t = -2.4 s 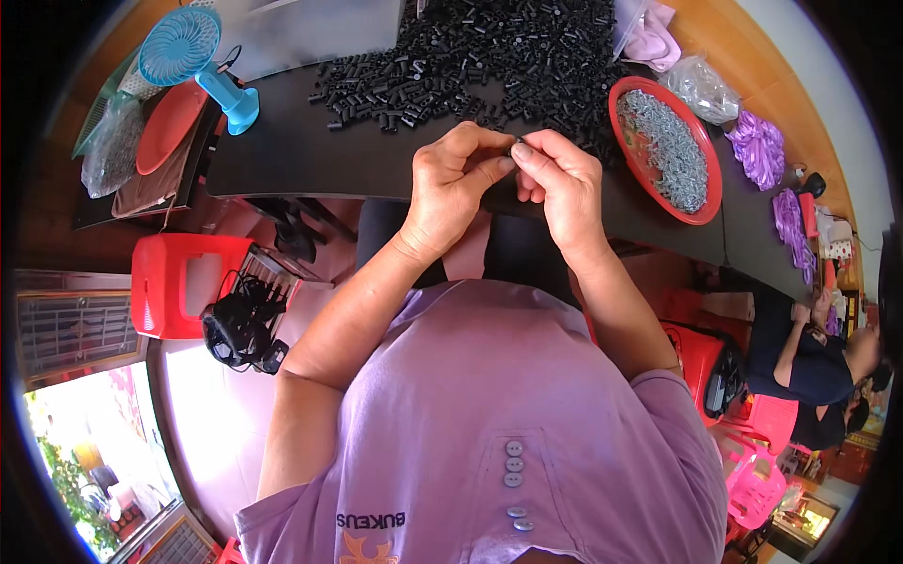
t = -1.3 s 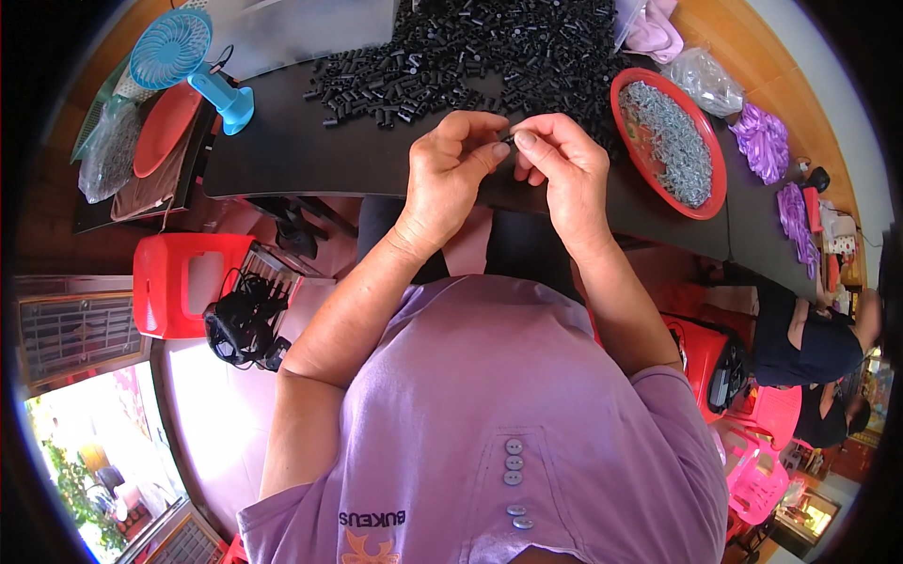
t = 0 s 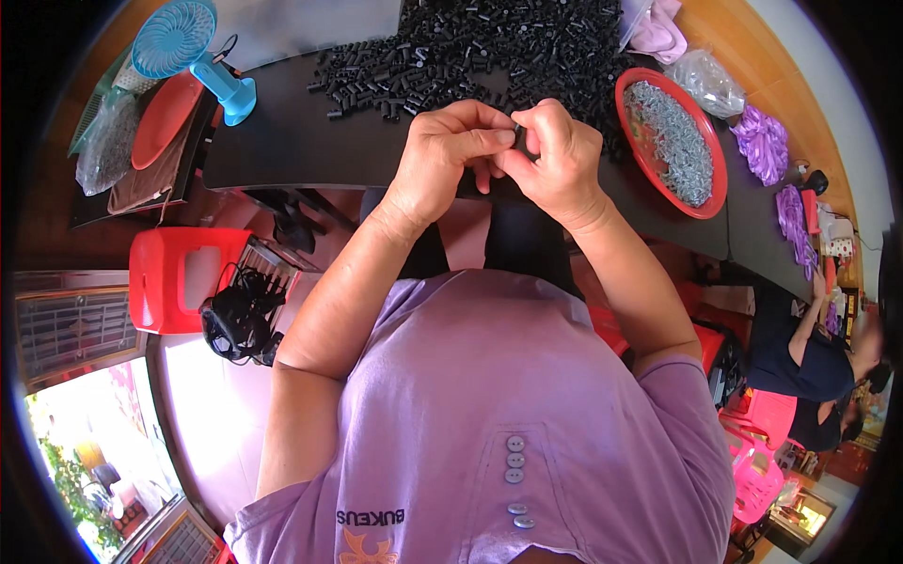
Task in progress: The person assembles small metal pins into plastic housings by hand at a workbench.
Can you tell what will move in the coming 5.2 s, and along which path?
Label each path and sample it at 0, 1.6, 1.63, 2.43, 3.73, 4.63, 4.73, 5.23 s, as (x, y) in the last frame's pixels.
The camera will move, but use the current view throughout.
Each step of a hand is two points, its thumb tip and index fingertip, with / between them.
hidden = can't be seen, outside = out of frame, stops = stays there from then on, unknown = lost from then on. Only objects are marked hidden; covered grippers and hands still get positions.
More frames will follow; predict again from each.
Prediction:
left hand: (504, 130)/(509, 136) (533, 107)/(541, 91) (532, 106)/(540, 91) (482, 125)/(484, 113) (660, 132)/(655, 131) (660, 135)/(659, 127) (659, 136)/(657, 129) (671, 137)/(666, 127)
right hand: (503, 144)/(521, 125) (648, 136)/(648, 134) (648, 137)/(649, 134) (672, 142)/(669, 126) (677, 140)/(683, 121) (664, 132)/(658, 137) (663, 133)/(658, 140) (673, 125)/(662, 130)

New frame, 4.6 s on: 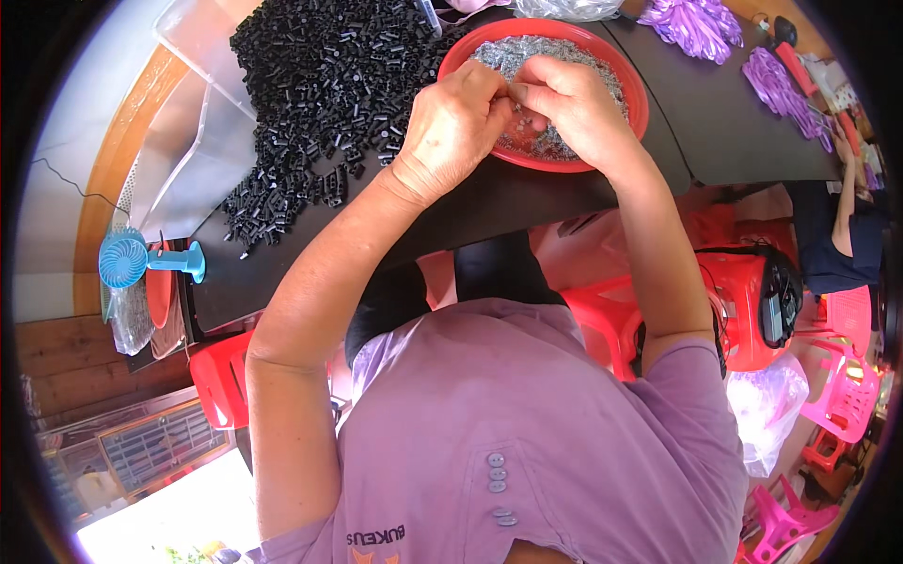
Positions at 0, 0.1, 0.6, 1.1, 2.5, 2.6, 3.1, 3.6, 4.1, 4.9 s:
left hand: (505, 97)/(499, 89) (503, 101)/(499, 94) (510, 94)/(501, 85) (489, 113)/(487, 108) (425, 222)/(424, 216) (425, 221)/(425, 218) (426, 216)/(422, 213) (394, 161)/(395, 153) (392, 169)/(393, 162) (346, 174)/(362, 170)
right hand: (516, 88)/(518, 96) (515, 90)/(519, 100) (513, 76)/(511, 88) (548, 134)/(539, 124) (517, 130)/(505, 126) (521, 130)/(512, 127) (525, 132)/(515, 128) (521, 127)/(516, 124) (522, 126)/(516, 122) (398, 149)/(393, 142)

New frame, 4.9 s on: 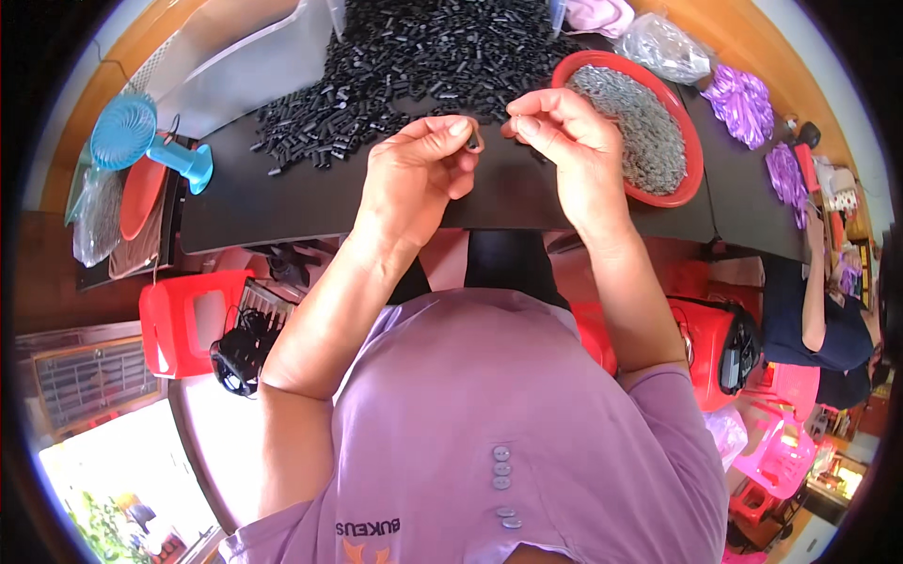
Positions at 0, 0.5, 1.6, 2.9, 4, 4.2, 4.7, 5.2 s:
small black plastic housing: (473, 141) (454, 131) (459, 141) (464, 171) (450, 172) (451, 173) (443, 159) (377, 77)
small metal pin: (509, 124) (458, 130) (460, 134) hidden hidden hidden hidden hidden
left hand: (456, 121)/(470, 125) (432, 122)/(451, 124) (444, 144)/(445, 132) (461, 178)/(454, 176) (445, 180)/(438, 173) (447, 181)/(442, 171) (437, 168)/(435, 162) (368, 83)/(381, 82)
right hand: (520, 120)/(515, 112) (467, 135)/(470, 122) (471, 129)/(468, 118) (473, 161)/(468, 166) (464, 132)/(466, 136) (468, 75)/(468, 69) (450, 69)/(455, 65) (404, 154)/(398, 143)

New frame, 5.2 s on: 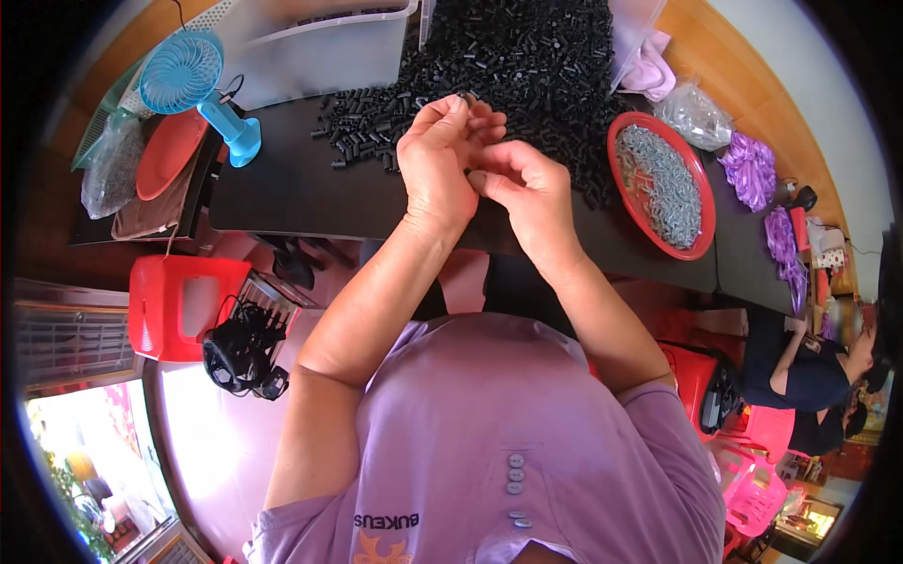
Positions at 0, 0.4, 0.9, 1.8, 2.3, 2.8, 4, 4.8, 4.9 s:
small black plastic housing: (467, 97) (492, 109) (522, 135) (522, 140) (525, 138) (522, 145) (523, 141) (535, 145) (536, 145)
left hand: (458, 101)/(469, 103) (483, 111)/(487, 111) (516, 133)/(517, 134) (520, 140)/(520, 145) (521, 138)/(521, 135) (520, 149)/(520, 144) (518, 143)/(519, 140) (531, 146)/(528, 152) (532, 146)/(528, 153)
right hand: (477, 177)/(474, 166) (513, 152)/(515, 145) (536, 113)/(527, 110) (525, 123)/(522, 117) (531, 127)/(527, 119) (525, 134)/(524, 133) (528, 140)/(526, 128) (533, 151)/(533, 128) (534, 151)/(533, 129)

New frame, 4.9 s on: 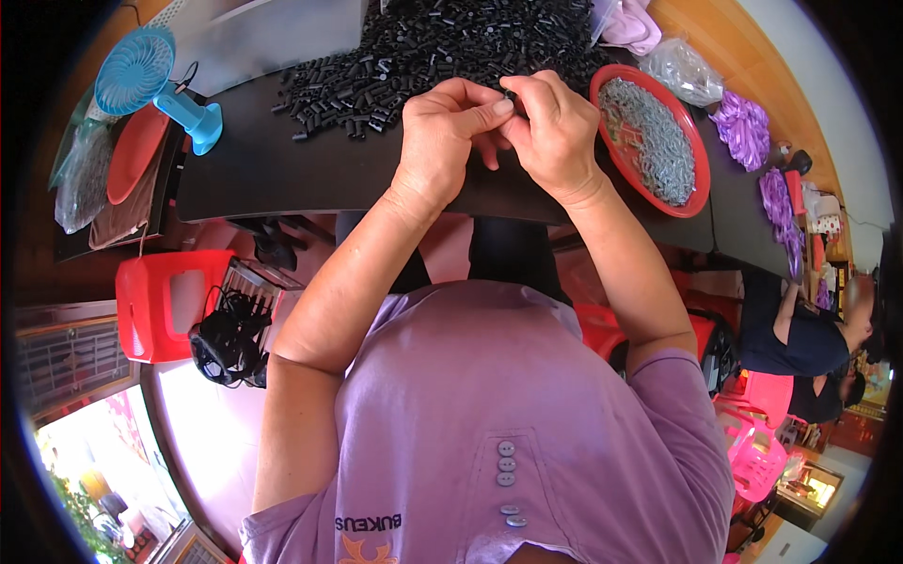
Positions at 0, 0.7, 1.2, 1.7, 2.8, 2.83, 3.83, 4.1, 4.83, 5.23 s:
small black plastic housing: hidden hidden hidden hidden hidden hidden (463, 131) (486, 135) (510, 145) (503, 146)
small metal pin: hidden hidden hidden (663, 147) (646, 150) (644, 148) (532, 146) (525, 132) (522, 138) (516, 144)
left hand: (506, 99)/(503, 107) (476, 84)/(497, 96) outside (568, 73)/(576, 71) (646, 142)/(632, 149) (642, 141)/(630, 151) (456, 136)/(457, 126) (478, 142)/(479, 133) (515, 156)/(505, 145) (502, 152)/(501, 147)
right hand: (509, 106)/(507, 81) (500, 108)/(516, 87) (548, 108)/(577, 87) (662, 154)/(670, 157) (650, 157)/(660, 148) (646, 157)/(657, 148) (537, 149)/(538, 144) (530, 132)/(529, 127) (528, 142)/(531, 133) (525, 146)/(529, 138)

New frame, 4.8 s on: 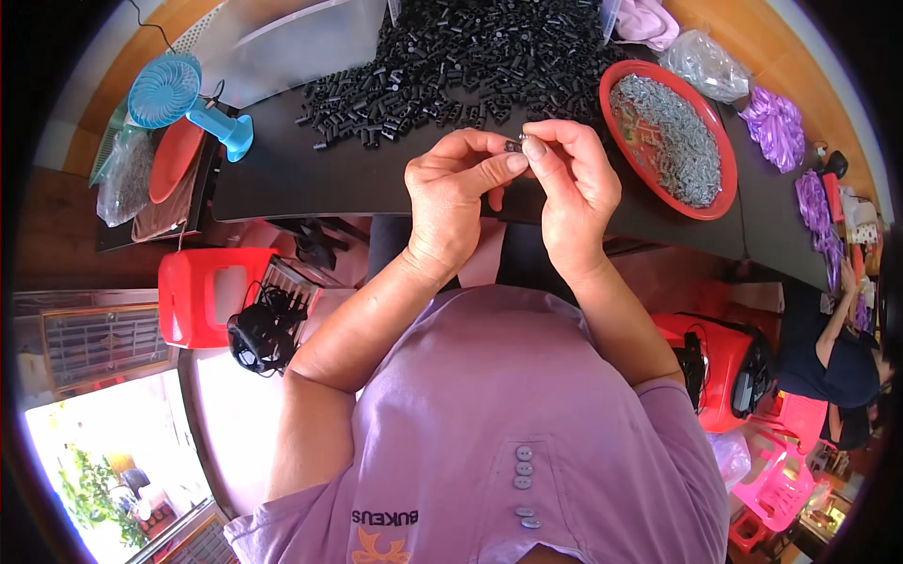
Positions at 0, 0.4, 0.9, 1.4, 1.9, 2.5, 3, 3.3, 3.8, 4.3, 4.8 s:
small black plastic housing: (512, 147) (505, 148) (508, 155) (510, 158) (504, 149) (502, 148) (450, 63) (458, 69) (504, 90) stops
left hand: (517, 157)/(508, 147) (504, 153)/(503, 149) (502, 156)/(506, 154) (503, 156)/(507, 162) (496, 148)/(502, 146) (491, 149)/(501, 147) (445, 67)/(454, 65) (451, 72)/(460, 69) (495, 93)/(498, 90) (505, 99)/(505, 95) (501, 99)/(503, 96)
right hand: (528, 142)/(531, 133) (526, 146)/(529, 138) (524, 160)/(514, 143) (517, 154)/(517, 149) (517, 142)/(510, 129) (537, 99)/(535, 90) (466, 138)/(460, 119) (473, 132)/(475, 119) (515, 72)/(506, 69) (514, 80)/(507, 73) (513, 88)/(503, 73)

